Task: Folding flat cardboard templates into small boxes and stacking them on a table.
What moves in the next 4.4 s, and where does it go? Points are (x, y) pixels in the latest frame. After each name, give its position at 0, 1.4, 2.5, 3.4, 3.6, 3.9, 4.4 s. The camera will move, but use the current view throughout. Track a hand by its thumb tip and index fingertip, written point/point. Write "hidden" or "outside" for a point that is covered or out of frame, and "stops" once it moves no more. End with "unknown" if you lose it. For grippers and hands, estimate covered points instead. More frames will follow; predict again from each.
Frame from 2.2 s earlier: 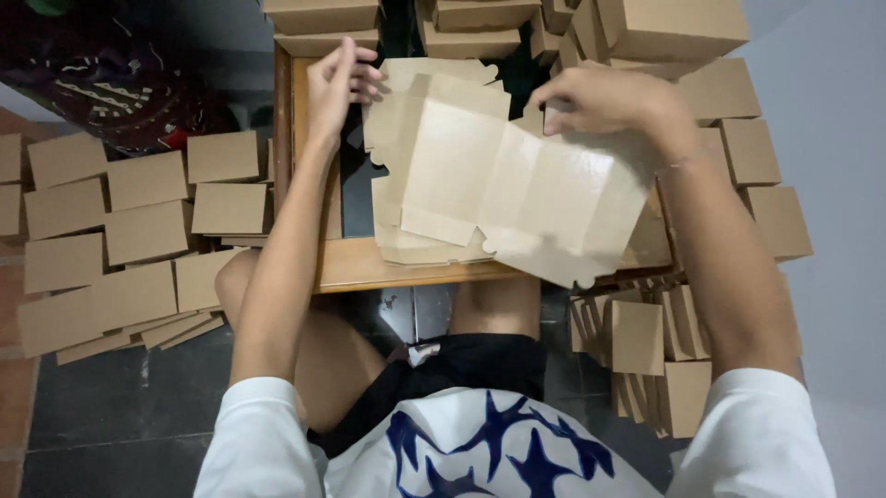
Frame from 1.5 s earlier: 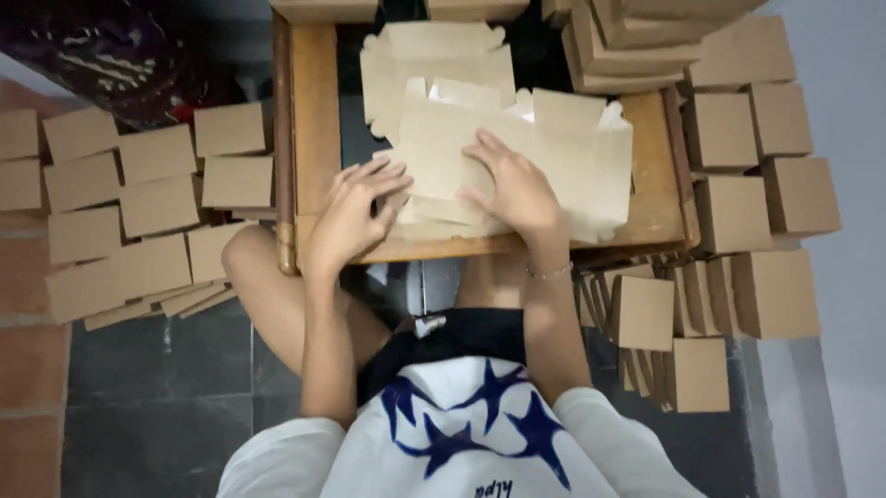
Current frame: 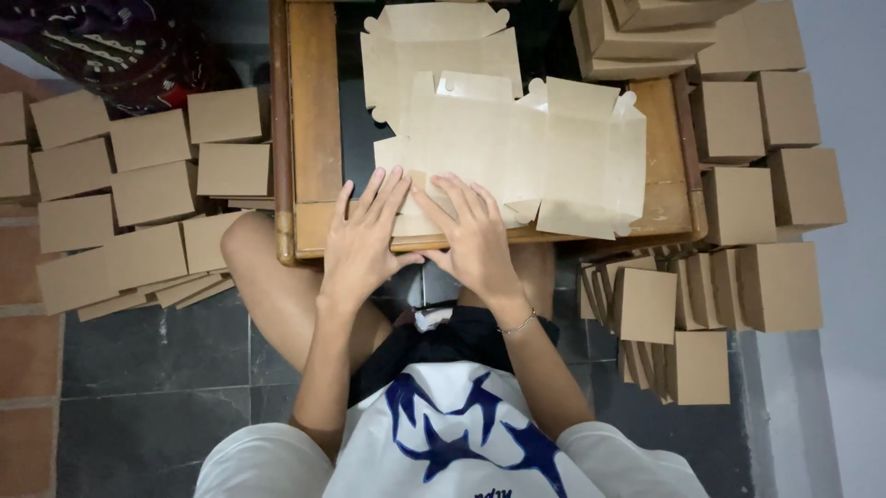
flat die-cut cardboard box template: (521, 158) (524, 155) (533, 158) (501, 160) stops
left hand: (420, 266)/(408, 180) (432, 268)/(410, 177) (441, 261)/(407, 171) (441, 259)/(390, 184) (439, 244)/(410, 188) (433, 235)/(409, 190) (440, 249)/(431, 193)
right hand: (418, 254)/(411, 192) (435, 257)/(406, 195) (465, 227)/(458, 197) (414, 206)/(411, 199) (418, 227)/(416, 211) (433, 208)/(437, 212) (443, 190)/(449, 196)

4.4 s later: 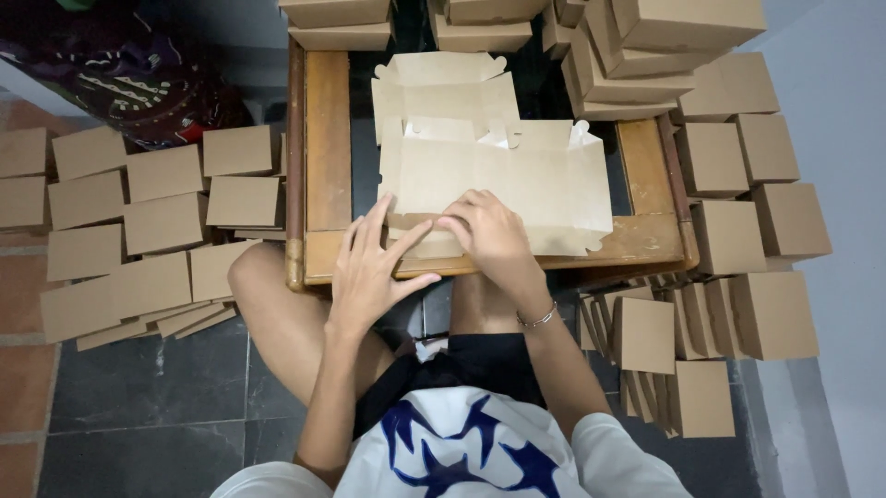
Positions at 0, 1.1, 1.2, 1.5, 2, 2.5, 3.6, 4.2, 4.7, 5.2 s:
flat die-cut cardboard box template: (493, 188) (491, 187) (492, 186) (490, 186) (494, 184) (493, 184) (509, 131) (442, 162) stops
left hand: (438, 277)/(430, 224) (439, 280)/(413, 212) (440, 280)/(407, 209) (439, 280)/(404, 210) (441, 285)/(407, 212) (440, 235)/(430, 210) (435, 239)/(385, 175) (440, 241)/(446, 207) (438, 236)/(434, 197) (441, 238)/(439, 207)
right hand: (441, 221)/(447, 226) (428, 231)/(437, 195) (420, 230)/(429, 192) (403, 222)/(413, 188) (434, 231)/(450, 190) (470, 278)/(474, 214) (539, 186)/(532, 179) (442, 239)/(439, 225) (445, 202)/(447, 203) (462, 214)/(475, 188)

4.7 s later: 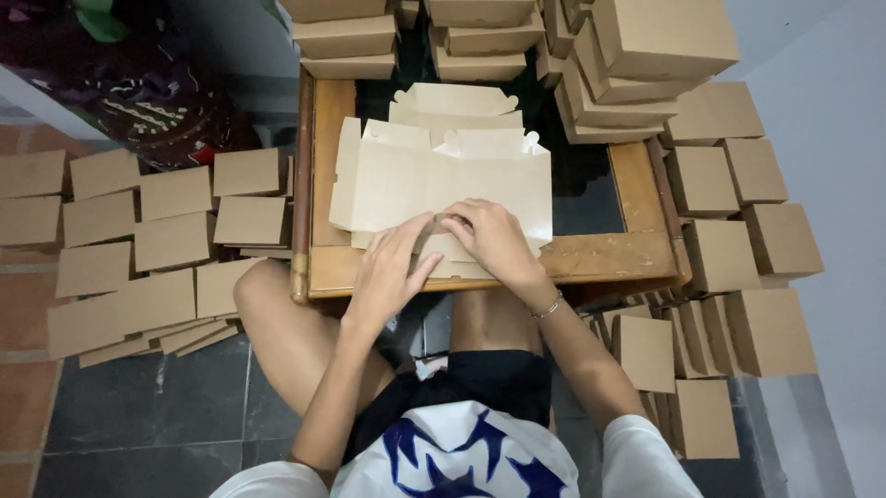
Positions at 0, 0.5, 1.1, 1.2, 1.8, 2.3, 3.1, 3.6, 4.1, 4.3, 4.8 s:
flat die-cut cardboard box template: (443, 185) (444, 187) (441, 184) (441, 184) (442, 186) (443, 187) (424, 177) (404, 187) stops
left hand: (438, 257)/(434, 220) (440, 259)/(439, 230) (438, 259)/(427, 229) (437, 258)/(425, 227) (432, 252)/(423, 222) (433, 254)/(425, 223) (417, 230)/(417, 227) (427, 246)/(421, 226) (447, 259)/(442, 220) stops
right hand: (444, 225)/(446, 226) (461, 236)/(473, 212) (441, 233)/(452, 200) (431, 235)/(444, 197) (441, 237)/(462, 201) (466, 235)/(483, 209) (468, 253)/(456, 223) (455, 256)/(450, 234) (453, 229)/(455, 236) (454, 218)/(449, 218) (483, 222)/(483, 192)

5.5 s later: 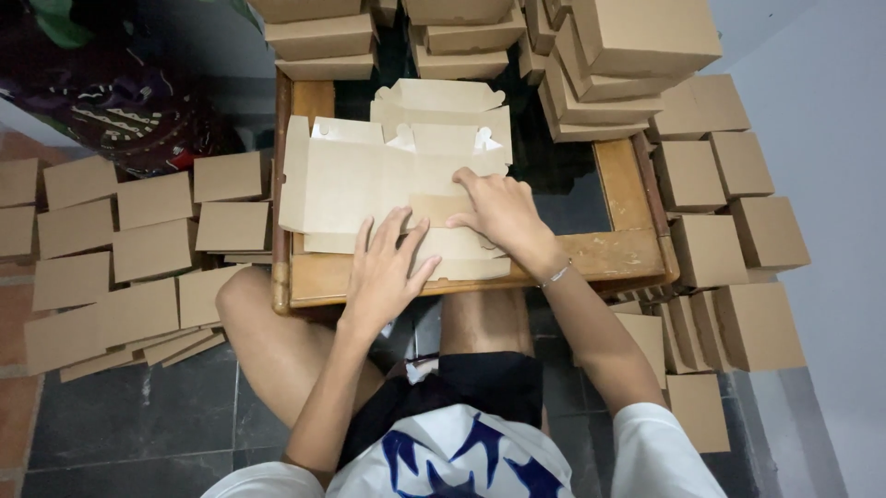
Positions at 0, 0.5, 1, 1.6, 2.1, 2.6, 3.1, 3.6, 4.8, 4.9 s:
flat die-cut cardboard box template: (395, 183) (394, 184) (398, 188) (397, 188) (383, 198) (357, 199) stops
left hand: (439, 261)/(426, 223) (435, 258)/(420, 211) (436, 258)/(427, 219) (435, 257)/(428, 225) (396, 248)/(414, 231) (380, 239)/(373, 221) (442, 237)/(430, 217) (442, 258)/(440, 239) (443, 262)/(450, 233) (443, 262)/(438, 229)
right hand: (454, 222)/(456, 180) (419, 213)/(417, 176) (436, 221)/(441, 172) (479, 227)/(493, 178) (479, 239)/(485, 229) (453, 260)/(458, 237) (455, 251)/(455, 243) (458, 226)/(462, 235) (458, 245)/(470, 217) (453, 244)/(465, 215)

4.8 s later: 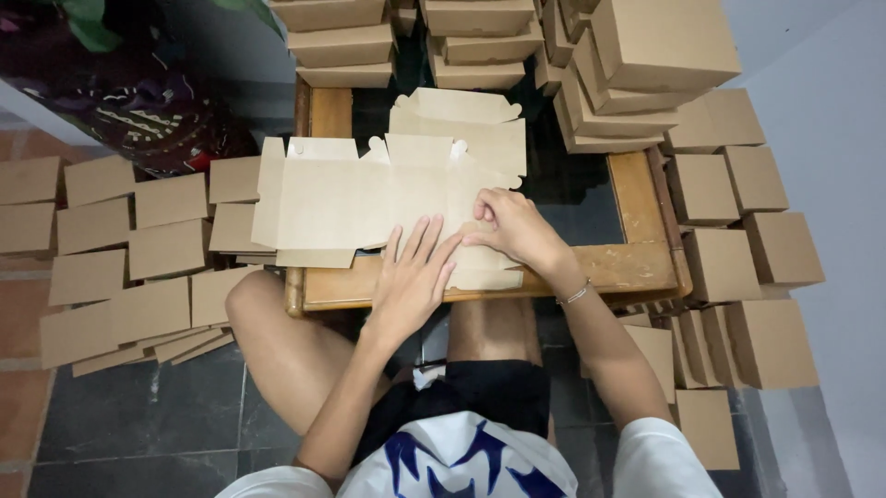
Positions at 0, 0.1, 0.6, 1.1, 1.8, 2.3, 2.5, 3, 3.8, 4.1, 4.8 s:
flat die-cut cardboard box template: (370, 202) (369, 201) (372, 201) (375, 201) (379, 201) (380, 202) (378, 200) (383, 209) (282, 132) (433, 176) (493, 215)
left hand: (453, 264)/(461, 235) (453, 264)/(449, 231) (451, 262)/(442, 231) (458, 267)/(449, 233) (427, 176)/(427, 146) (426, 175)/(425, 135) (423, 174)/(419, 135) (418, 159)/(420, 139) (165, 109)/(56, 95) (367, 208)/(290, 202) (414, 266)/(407, 238)
right hand: (469, 248)/(481, 220) (463, 246)/(476, 217) (447, 240)/(470, 208) (484, 250)/(507, 218) (495, 224)/(506, 213) (494, 224)/(505, 215) (494, 224)/(506, 214) (499, 222)/(508, 212) (541, 262)/(508, 219) (522, 253)/(543, 217) (580, 203)/(624, 173)

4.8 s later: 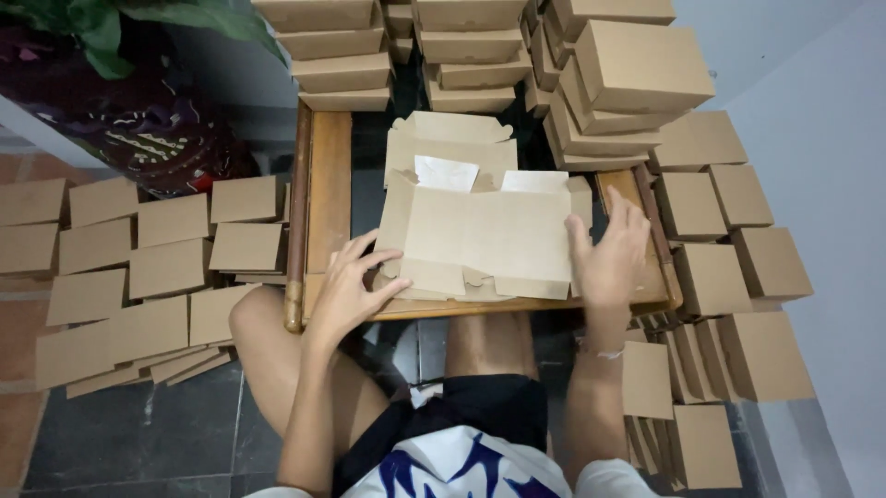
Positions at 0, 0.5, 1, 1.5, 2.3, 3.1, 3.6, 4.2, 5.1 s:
flat die-cut cardboard box template: (485, 232) (495, 233) (506, 236) (499, 232) (498, 232) (495, 229) stops
left hand: (408, 284)/(401, 257) (402, 289)/(403, 261) (410, 269)/(409, 264) (400, 254)/(399, 255) (394, 255)/(409, 248) (390, 253)/(404, 247) (382, 253)/(403, 248) (402, 254)/(406, 245) (407, 253)/(408, 254)
right hand: (568, 220)/(609, 190) (432, 280)/(428, 250) (435, 278)/(424, 264) (425, 280)/(415, 262) (415, 295)/(411, 260) (396, 309)/(393, 263) (387, 310)/(388, 272) (401, 297)/(398, 268) (447, 295)/(445, 259)

